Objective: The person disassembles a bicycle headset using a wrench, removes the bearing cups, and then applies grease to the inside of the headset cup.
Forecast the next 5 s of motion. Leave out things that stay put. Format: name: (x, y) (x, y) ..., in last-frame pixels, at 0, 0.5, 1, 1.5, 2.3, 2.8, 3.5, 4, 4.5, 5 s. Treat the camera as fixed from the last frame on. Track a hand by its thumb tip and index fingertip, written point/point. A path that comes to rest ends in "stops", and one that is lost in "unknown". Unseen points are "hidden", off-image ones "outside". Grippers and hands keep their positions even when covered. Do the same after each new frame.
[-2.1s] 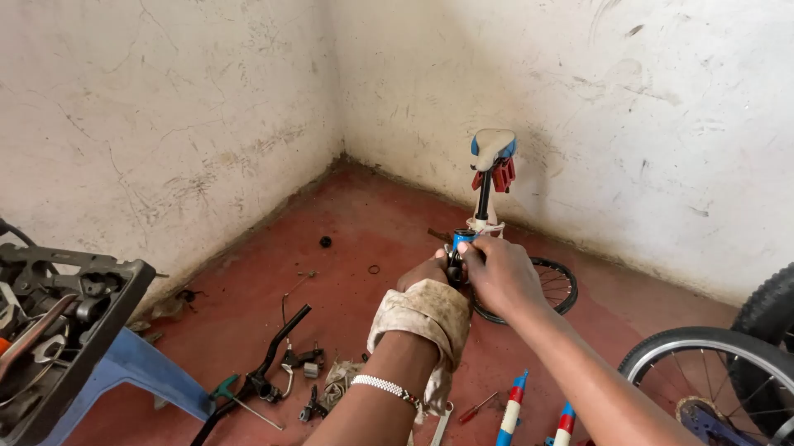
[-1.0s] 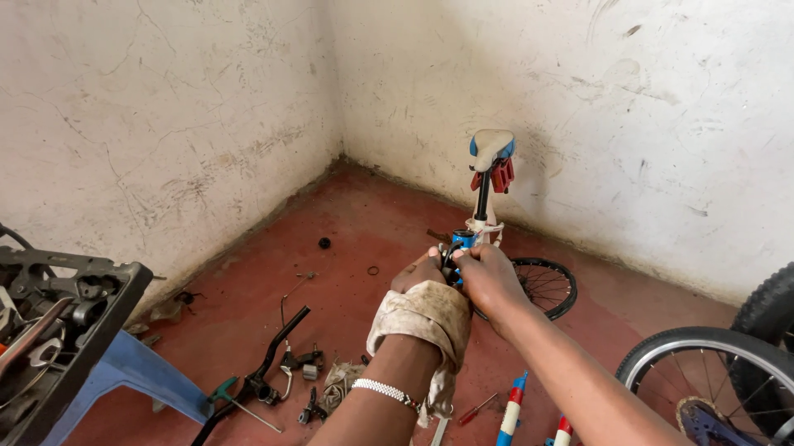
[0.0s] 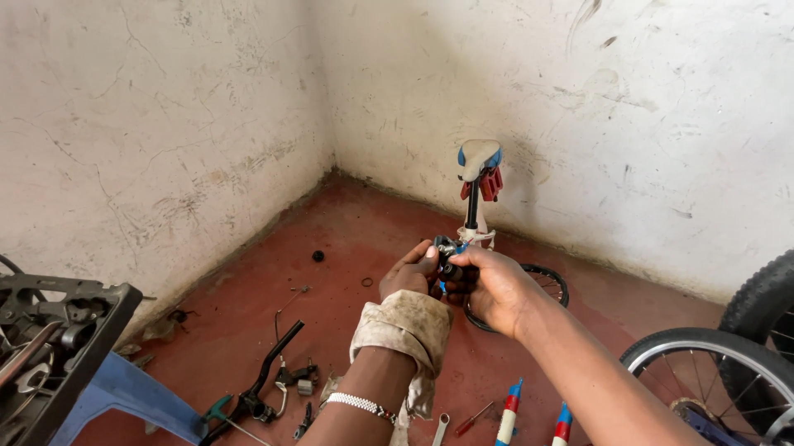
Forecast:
small silver open-end wrench: (440, 287) (438, 293) (439, 300) (439, 304) (439, 311) (442, 308) (448, 307) (443, 303) (444, 311) (447, 310)
left hand: (436, 247)/(426, 246) (440, 239)/(437, 234) (433, 239)/(431, 238) (430, 243)/(426, 236) (430, 238)/(430, 241) (421, 231)/(428, 237) (434, 225)/(435, 234) (438, 224)/(431, 235) (443, 226)/(439, 242) (448, 225)/(446, 239)
right hand: (449, 259)/(450, 257) (447, 250)/(447, 249) (441, 251)/(441, 248) (443, 249)/(444, 247) (441, 254)/(447, 243) (449, 243)/(445, 237) (457, 234)/(448, 245) (448, 247)/(449, 239) (455, 243)/(461, 239) (456, 242)/(456, 239)

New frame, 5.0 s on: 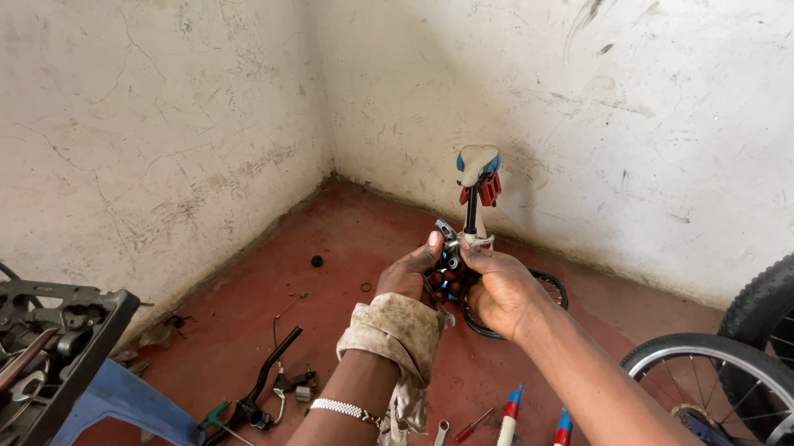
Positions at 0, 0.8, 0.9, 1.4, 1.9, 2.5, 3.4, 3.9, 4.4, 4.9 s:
black brake arm with grey spring housing: (449, 247) (448, 246) (447, 246) (446, 249) (445, 251) (443, 252) (441, 256) (445, 260) (419, 246) (444, 242)
small silver open-end wrench: (444, 315) (442, 312) (442, 312) (442, 311) (441, 311) (439, 312) (446, 311) (442, 313) (431, 291) (494, 244)
left hand: (445, 231)/(443, 244) (434, 239)/(435, 252) (437, 237)/(436, 254) (434, 237)/(434, 253) (433, 236)/(432, 253) (437, 239)/(433, 253) (425, 240)/(427, 260) (425, 244)/(428, 253) (399, 233)/(414, 252) (433, 233)/(425, 237)
right hand: (453, 247)/(453, 244) (454, 242)/(454, 245) (453, 240)/(454, 244) (450, 243)/(450, 245) (449, 245)/(447, 246) (446, 240)/(451, 243) (449, 249)/(450, 250) (449, 249)/(440, 248) (436, 274)/(432, 287) (480, 236)/(468, 262)

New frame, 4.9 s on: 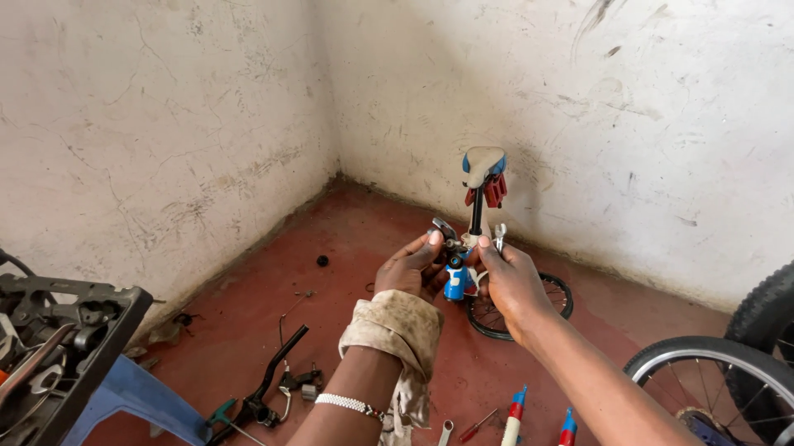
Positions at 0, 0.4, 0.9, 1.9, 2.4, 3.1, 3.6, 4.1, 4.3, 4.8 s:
small silver open-end wrench: (499, 245) (477, 251) (482, 249) (486, 253) (486, 250) (470, 244) (480, 267) (480, 268) (481, 268) (484, 262)
left hand: (439, 234)/(430, 238) (444, 245)/(436, 249) (436, 251)/(435, 259) (441, 241)/(439, 258) (451, 242)/(441, 248) (429, 235)/(435, 235) (432, 237)/(430, 241) (424, 234)/(424, 254) (424, 233)/(425, 253) (430, 241)/(426, 236)
right hand: (485, 237)/(473, 263) (453, 246)/(453, 250) (448, 240)/(453, 244) (463, 237)/(466, 245) (464, 240)/(463, 239) (473, 239)/(460, 240) (463, 232)/(461, 251) (471, 240)/(465, 251) (470, 238)/(466, 252) (462, 240)/(465, 252)

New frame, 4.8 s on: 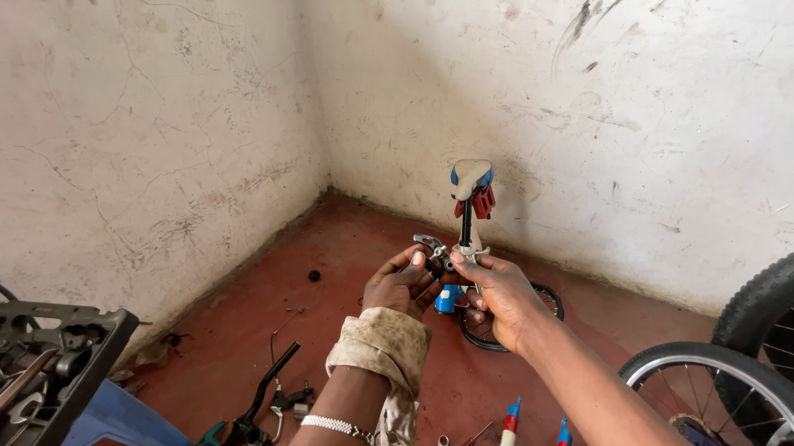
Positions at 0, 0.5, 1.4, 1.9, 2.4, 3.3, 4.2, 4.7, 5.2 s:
black brake arm with grey spring housing: (435, 254) (435, 252) (419, 262) stops
stained beige rag: (380, 348) (377, 347) (365, 348) (352, 342) (339, 336) (339, 336) (345, 337) (343, 333) (349, 336)
left hand: (421, 254)/(417, 250) (421, 251)/(415, 247) (413, 257)/(414, 267) (411, 257)/(413, 267) (403, 265)/(408, 268) (404, 263)/(408, 265) (405, 260)/(407, 262) (405, 264)/(407, 264) (411, 256)/(423, 265)
right hand: (452, 254)/(455, 265) (448, 263)/(453, 265) (428, 270)/(439, 278) (426, 263)/(439, 275) (424, 265)/(438, 277) stops

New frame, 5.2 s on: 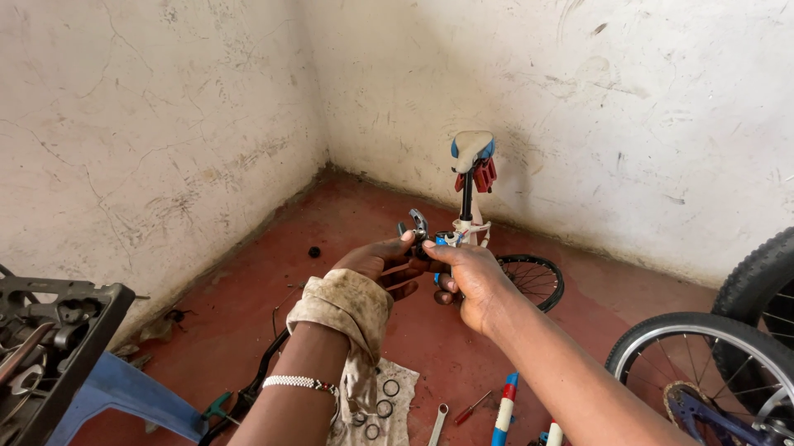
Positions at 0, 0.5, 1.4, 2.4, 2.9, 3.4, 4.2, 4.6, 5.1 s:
black brake arm with grey spring housing: (417, 235) (416, 233) (409, 261) (458, 320) (485, 307) (496, 266) (495, 266) (506, 265) (505, 264)
black brake arm with pad: hidden hidden (307, 395) (347, 311) (416, 287) (431, 283) (432, 270) (384, 277) (412, 281)
small silver open-end wrench: hidden hidden hidden (491, 359) (528, 343) (527, 312) (533, 310) stops
stained beige rag: (344, 312) (346, 311) (354, 445) hidden hidden hidden hidden hidden hidden
left hand: (406, 229)/(418, 240) (405, 225)/(406, 236) (380, 435)/(376, 424) (349, 300)/(352, 304) (396, 284)/(417, 271) (392, 268)/(425, 266) (409, 276)/(427, 251) (413, 287)/(401, 265) (399, 282)/(420, 255)
right hand: (423, 243)/(435, 250) (420, 243)/(434, 249) (424, 261)/(429, 269) (479, 332)/(479, 333) (518, 325)/(505, 321) (524, 287)/(511, 283) (529, 282)/(513, 280) (534, 282)/(525, 278) (533, 282)/(522, 279)

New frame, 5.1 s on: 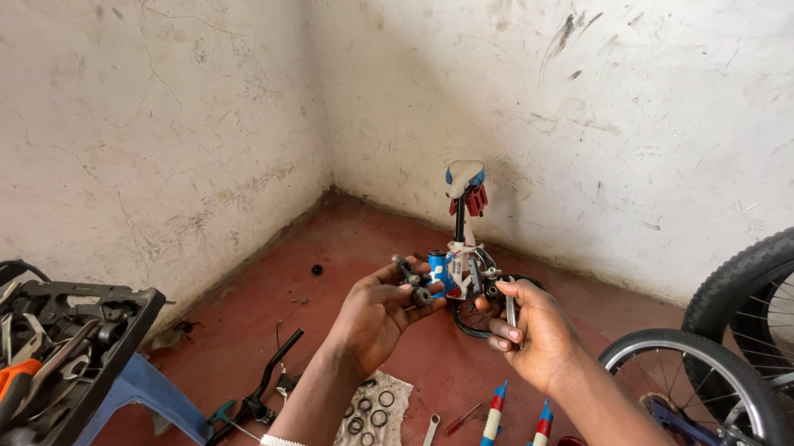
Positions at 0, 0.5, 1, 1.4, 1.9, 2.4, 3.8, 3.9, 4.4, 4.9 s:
black brake arm with grey spring housing: (485, 274) (449, 292) (452, 294) (447, 300) (452, 298) (499, 267) (492, 275) (492, 275) (488, 275) (483, 276)
black brake arm with pad: (413, 284) (432, 290) (437, 296) (430, 300) (435, 301) (404, 294) (415, 283) (415, 283) (413, 276) (405, 275)
small silver open-end wrench: (511, 308) (474, 318) (474, 302) (485, 293) (484, 294) (534, 289) (528, 281) stops
left hand: (403, 284)/(419, 264) (420, 276)/(444, 271) (428, 274)/(455, 268) (420, 275)/(446, 278) (427, 275)/(452, 281) (392, 268)/(414, 278) (400, 278)/(411, 265) (400, 279)/(411, 264) (395, 274)/(408, 267) (403, 269)/(415, 269)
right hand: (506, 287)/(499, 285) (464, 294)/(452, 296) (445, 317)/(443, 302) (460, 297)/(457, 299) (461, 304)/(462, 305) (516, 273)/(507, 274) (507, 278)/(501, 277) (508, 279)/(501, 277) (500, 279)/(497, 280) (498, 281)/(494, 280)

